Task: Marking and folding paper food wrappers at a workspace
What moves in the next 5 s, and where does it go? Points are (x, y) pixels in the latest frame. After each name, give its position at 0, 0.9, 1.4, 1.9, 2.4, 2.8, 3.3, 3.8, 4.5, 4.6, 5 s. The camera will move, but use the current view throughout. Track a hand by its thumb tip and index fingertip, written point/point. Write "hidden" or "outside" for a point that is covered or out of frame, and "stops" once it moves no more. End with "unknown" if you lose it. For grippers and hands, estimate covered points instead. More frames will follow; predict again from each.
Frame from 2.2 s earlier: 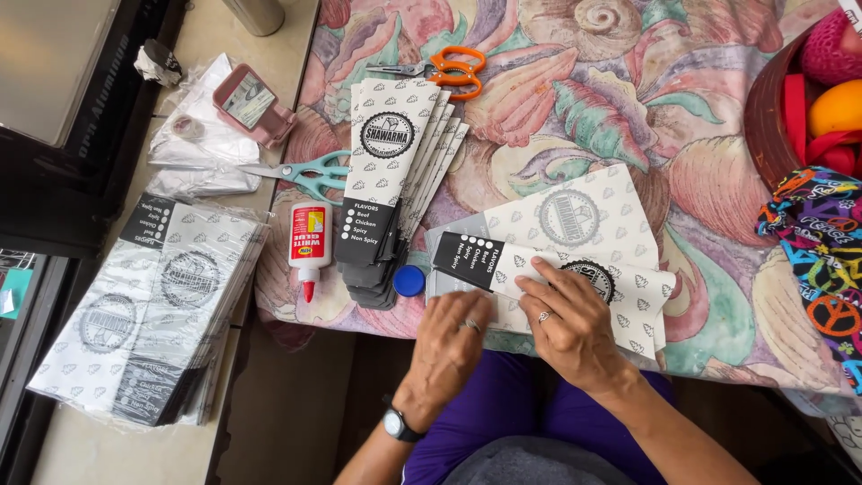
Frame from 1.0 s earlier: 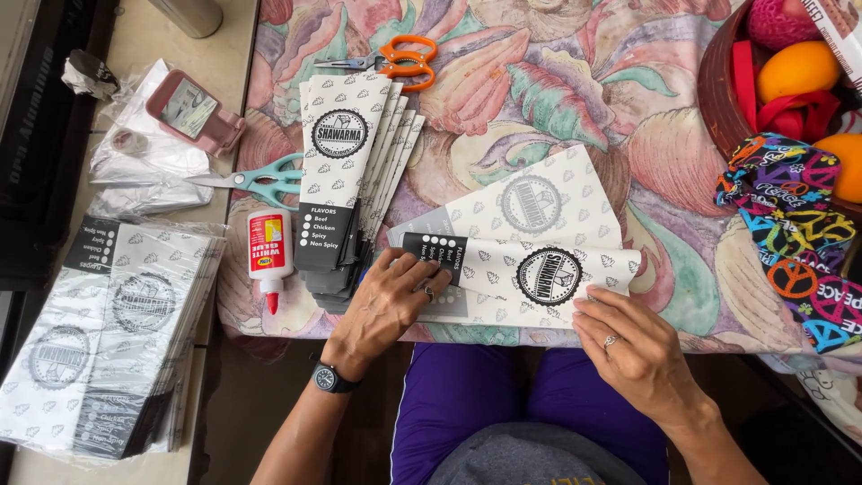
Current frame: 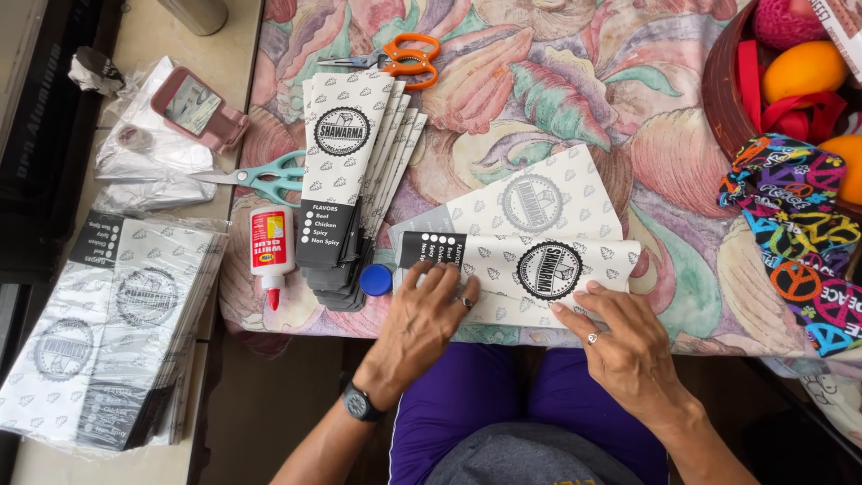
blue bottle cap: (376, 279) (376, 279) (393, 263) (410, 248) (607, 240) (611, 242) (616, 243) (398, 247) (672, 253) stops
left hand: (449, 296)/(473, 278) (514, 351)/(505, 298) (506, 346)/(498, 321) (492, 316)/(509, 296) (504, 339)/(514, 289) (507, 341)/(518, 290) (506, 344)/(519, 290) (502, 343)/(510, 300) (467, 288)/(522, 282) (469, 290)/(516, 285) (466, 274)/(511, 261)
right hand: (576, 314)/(556, 307) (499, 295)/(506, 284) (395, 296)/(388, 291) (414, 256)/(406, 245) (606, 263)/(604, 245) (414, 249)/(416, 245) (616, 263)/(614, 247) (393, 263)/(386, 247) (662, 255)/(667, 241) stops

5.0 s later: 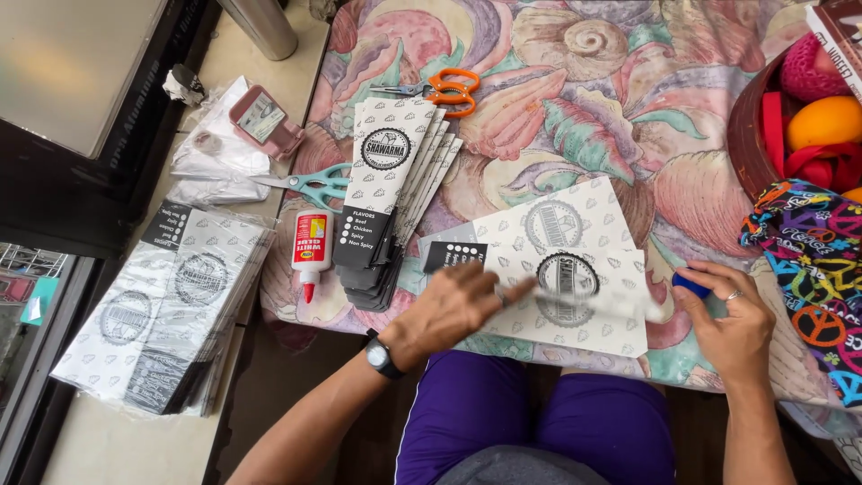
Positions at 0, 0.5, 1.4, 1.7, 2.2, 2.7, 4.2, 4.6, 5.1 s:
printed shawarma paper wrapper: (543, 276) (373, 177) (380, 171) stops
printed shawarma paper wrapper: (535, 234) (535, 234) (535, 234) (538, 267) (535, 266) stops
left hand: (489, 284)/(532, 274) (370, 194)/(359, 192) (446, 333)/(433, 271) (443, 328)/(432, 280) (447, 329)/(436, 293) (446, 324)/(435, 292) (472, 313)/(482, 316) (477, 319)/(481, 316) (448, 317)/(440, 313)
right hand: (679, 286)/(685, 271) (676, 283)/(684, 269) (608, 368)/(627, 311) (614, 361)/(635, 321) (613, 357)/(635, 329) (567, 347)/(578, 325) (548, 331)/(551, 328) (495, 322)/(498, 323) (494, 323)/(498, 327)

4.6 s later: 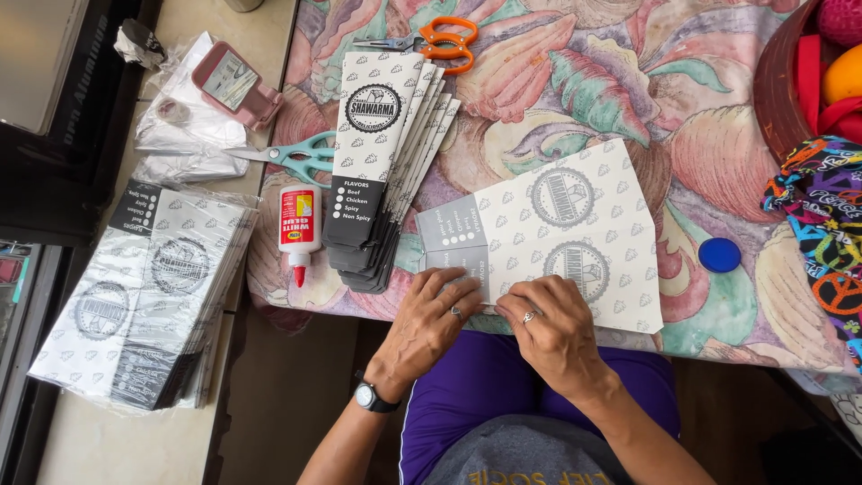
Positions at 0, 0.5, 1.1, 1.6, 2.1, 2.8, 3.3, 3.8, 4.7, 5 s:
left hand: (481, 302)/(485, 298) (449, 299)/(440, 295) (454, 292)/(435, 298) (445, 285)/(428, 290) (456, 325)/(472, 294) (496, 335)/(514, 302) (497, 357)/(527, 301) (505, 358)/(546, 302) (467, 315)/(549, 304) (461, 311)/(550, 303)
right hand: (499, 302)/(502, 303) (499, 304)/(503, 307) (501, 291)/(503, 297) (506, 297)/(503, 298) (508, 298)/(521, 300) (532, 305)/(540, 302) (569, 309)/(579, 308) (563, 306)/(573, 306) (606, 315)/(625, 315) (614, 310)/(623, 314)

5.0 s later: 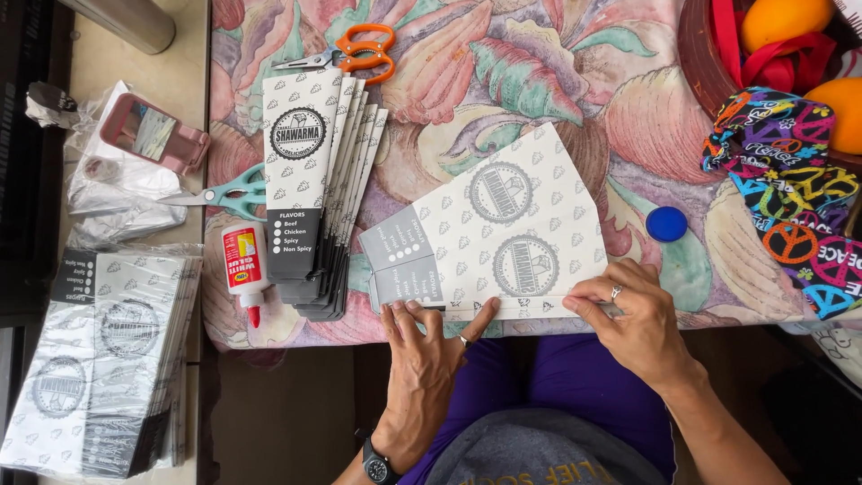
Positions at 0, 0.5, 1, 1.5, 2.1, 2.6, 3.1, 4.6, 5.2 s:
blue bottle cap: (665, 224) (665, 224) (513, 306) (515, 309) (521, 308) (474, 306) (430, 311) (358, 292) (346, 294)
left hand: (417, 324)/(498, 304) (456, 338)/(495, 303) (467, 349)/(495, 303) (434, 330)/(493, 301) (434, 335)/(491, 301) (462, 335)/(443, 306) (448, 324)/(438, 308) (357, 302)/(355, 284) (393, 312)/(406, 306)
right hand: (565, 298)/(575, 301) (634, 279)/(630, 275) (503, 324)/(507, 308) (501, 324)/(506, 309) (510, 324)/(510, 306) (465, 324)/(465, 307) (432, 316)/(422, 290) (480, 331)/(481, 312) (489, 317)/(480, 306)

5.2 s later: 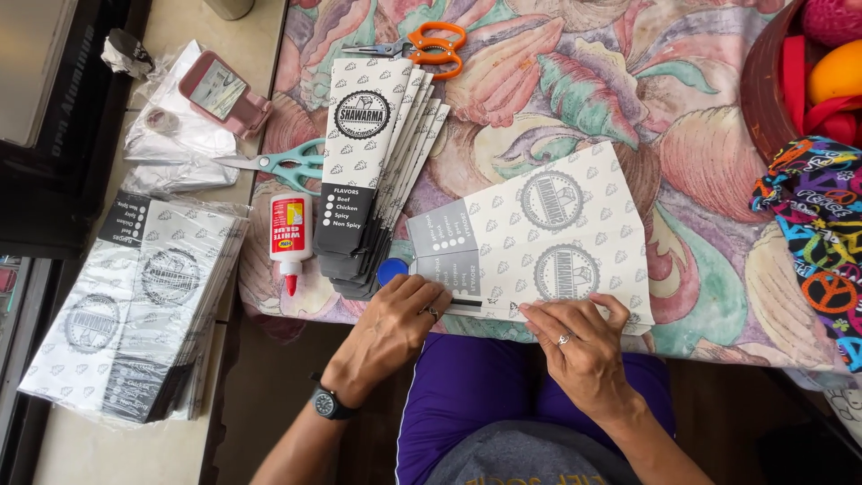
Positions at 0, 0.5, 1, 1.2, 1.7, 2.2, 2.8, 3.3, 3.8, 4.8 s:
printed shawarma paper wrapper: (536, 244) (537, 237) (543, 220) (531, 226) (526, 233) (525, 243) (530, 252) (527, 251) (527, 256) (531, 260)
left hand: (435, 298)/(449, 295) (450, 290)/(451, 294) (497, 318)/(486, 307) (497, 317)/(485, 302) (519, 312)/(481, 279) (512, 310)/(479, 310) (456, 275)/(456, 269) (442, 262)/(447, 270) (438, 261)/(450, 263) (450, 269)/(459, 275)
right hand: (527, 318)/(522, 306) (525, 307)/(528, 302) (561, 271)/(559, 286) (513, 267)/(515, 278) (529, 175)/(526, 161) (536, 202)/(539, 203) (516, 286)/(518, 287) (534, 292)/(532, 288) (566, 295)/(566, 295) (572, 297)/(568, 296)

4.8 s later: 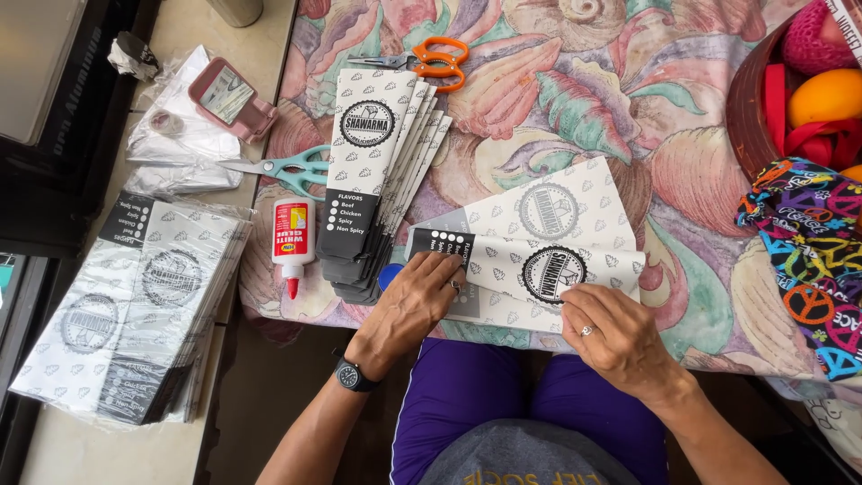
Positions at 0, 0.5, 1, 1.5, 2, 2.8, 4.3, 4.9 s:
blue bottle cap: (389, 276) (389, 276) (389, 276) (416, 250) (424, 236) (485, 231) (662, 254) (671, 265)
left hand: (448, 277)/(457, 283) (450, 303)/(458, 300) (504, 352)/(511, 292) (503, 333)/(472, 280) (491, 330)/(516, 287) (504, 341)/(521, 284) (522, 357)/(518, 281) (474, 291)/(519, 279)
right hand: (565, 306)/(561, 305) (580, 315)/(569, 305) (497, 282)/(501, 271) (411, 275)/(408, 269) (422, 243)/(407, 232) (489, 251)/(486, 244) (652, 262)/(653, 246) (661, 268)/(665, 250)

